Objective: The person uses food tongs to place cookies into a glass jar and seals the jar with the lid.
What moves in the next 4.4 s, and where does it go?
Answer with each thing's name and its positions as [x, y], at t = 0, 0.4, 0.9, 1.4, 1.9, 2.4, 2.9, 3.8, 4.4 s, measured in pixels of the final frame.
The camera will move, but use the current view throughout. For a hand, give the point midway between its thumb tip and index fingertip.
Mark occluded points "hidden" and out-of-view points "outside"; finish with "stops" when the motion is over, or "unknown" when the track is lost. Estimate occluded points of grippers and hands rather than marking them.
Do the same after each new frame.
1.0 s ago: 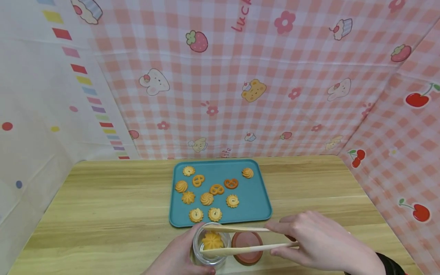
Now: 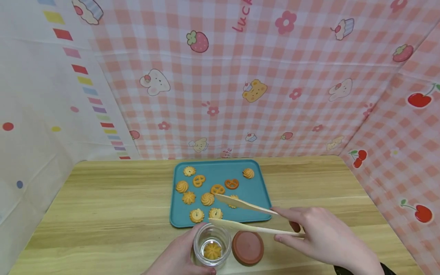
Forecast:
cream food tongs: [263, 220] [265, 212] [267, 209] [266, 210] [265, 211] [266, 211] [267, 211] [268, 213] [269, 216]
round scalloped cookie: [233, 201] [233, 201] [233, 201] [233, 201] [233, 201] [233, 200] [234, 200] [229, 201] [224, 209]
right hand: [268, 221] [265, 213] [268, 210] [266, 212] [265, 212] [267, 214] [269, 215] [268, 215] [273, 219]

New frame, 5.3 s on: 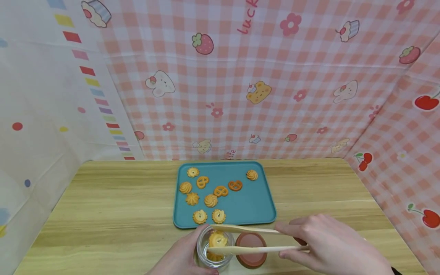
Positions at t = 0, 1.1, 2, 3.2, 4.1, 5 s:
cream food tongs: [268, 240] [266, 234] [268, 217] [258, 221] [258, 220] [262, 216]
round scalloped cookie: [218, 241] [222, 249] stops
round scalloped cookie: [219, 216] [219, 216] [219, 216] [219, 216] [218, 212] [222, 207]
right hand: [272, 240] [269, 233] [268, 217] [257, 221] [256, 221] [261, 217]

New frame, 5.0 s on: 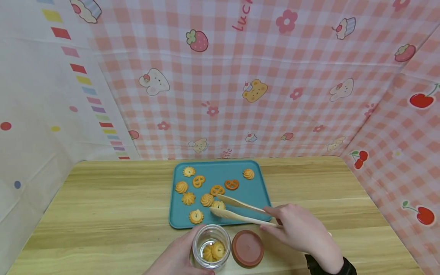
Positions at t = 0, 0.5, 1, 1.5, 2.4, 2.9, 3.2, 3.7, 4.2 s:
cream food tongs: [258, 215] [264, 218] [264, 228] [262, 237] [259, 240] [259, 229] [260, 219] [253, 213] [241, 213]
round scalloped cookie: [218, 207] [218, 207] [213, 220] [213, 237] [205, 252] stops
right hand: [258, 216] [264, 222] [266, 233] [268, 236] [263, 237] [262, 230] [262, 221] [253, 213] [240, 212]

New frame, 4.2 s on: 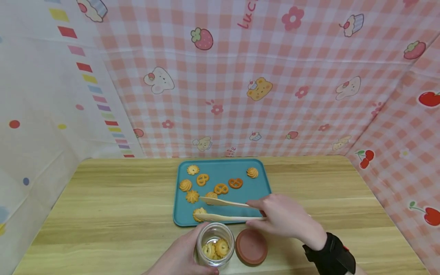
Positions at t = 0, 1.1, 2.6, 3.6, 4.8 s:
cream food tongs: [245, 212] [242, 212] [241, 212] [253, 207] [261, 233]
round scalloped cookie: [199, 214] [200, 212] [200, 211] [211, 204] [214, 237]
right hand: [244, 211] [239, 212] [239, 213] [256, 208] [268, 232]

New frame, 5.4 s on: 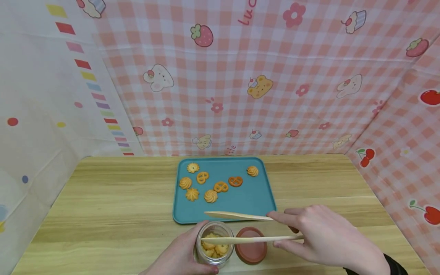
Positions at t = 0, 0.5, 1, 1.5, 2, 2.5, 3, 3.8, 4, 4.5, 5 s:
cream food tongs: [261, 228] [263, 227] [270, 211] [276, 199] [282, 189] [282, 185] [280, 183] [279, 183] [279, 182] [275, 189] [272, 210]
swirl cookie: [252, 171] [252, 171] [252, 171] [252, 171] [252, 171] [252, 171] [252, 171] [251, 170] [251, 169] [238, 178] [226, 203]
right hand: [267, 228] [267, 226] [272, 211] [278, 202] [283, 192] [282, 189] [280, 186] [278, 188] [278, 187] [276, 193] [278, 213]

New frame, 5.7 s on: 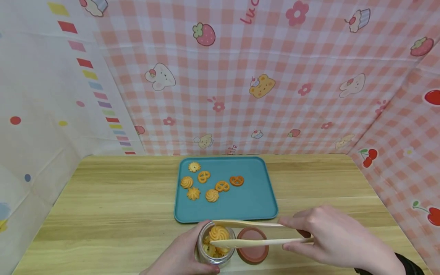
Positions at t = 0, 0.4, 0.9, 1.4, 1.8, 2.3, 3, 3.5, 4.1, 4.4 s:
cream food tongs: [268, 233] [268, 238] [265, 229] [265, 211] [270, 199] [271, 193] stops
swirl cookie: [219, 235] [218, 241] [210, 233] stops
right hand: [276, 232] [274, 236] [272, 229] [268, 212] [271, 200] [271, 197] [267, 197] [266, 198] [267, 196] [269, 193]

